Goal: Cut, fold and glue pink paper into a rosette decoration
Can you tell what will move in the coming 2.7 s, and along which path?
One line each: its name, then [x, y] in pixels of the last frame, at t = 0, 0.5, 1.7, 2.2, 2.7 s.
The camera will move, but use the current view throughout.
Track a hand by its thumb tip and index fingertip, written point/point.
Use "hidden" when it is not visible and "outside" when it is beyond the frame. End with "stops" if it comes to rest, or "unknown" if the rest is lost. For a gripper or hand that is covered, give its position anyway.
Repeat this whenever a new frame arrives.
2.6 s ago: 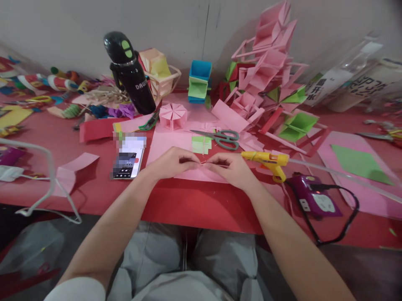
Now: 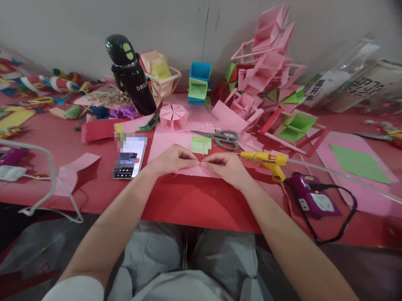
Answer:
left hand: [200, 164]/[198, 167] [200, 164]/[199, 167] [197, 163]/[197, 166] [194, 159]/[193, 162] [193, 159]/[195, 157]
right hand: [202, 165]/[201, 165] [201, 165]/[201, 166] [204, 164]/[205, 170] [205, 160]/[219, 172] [206, 159]/[207, 163]

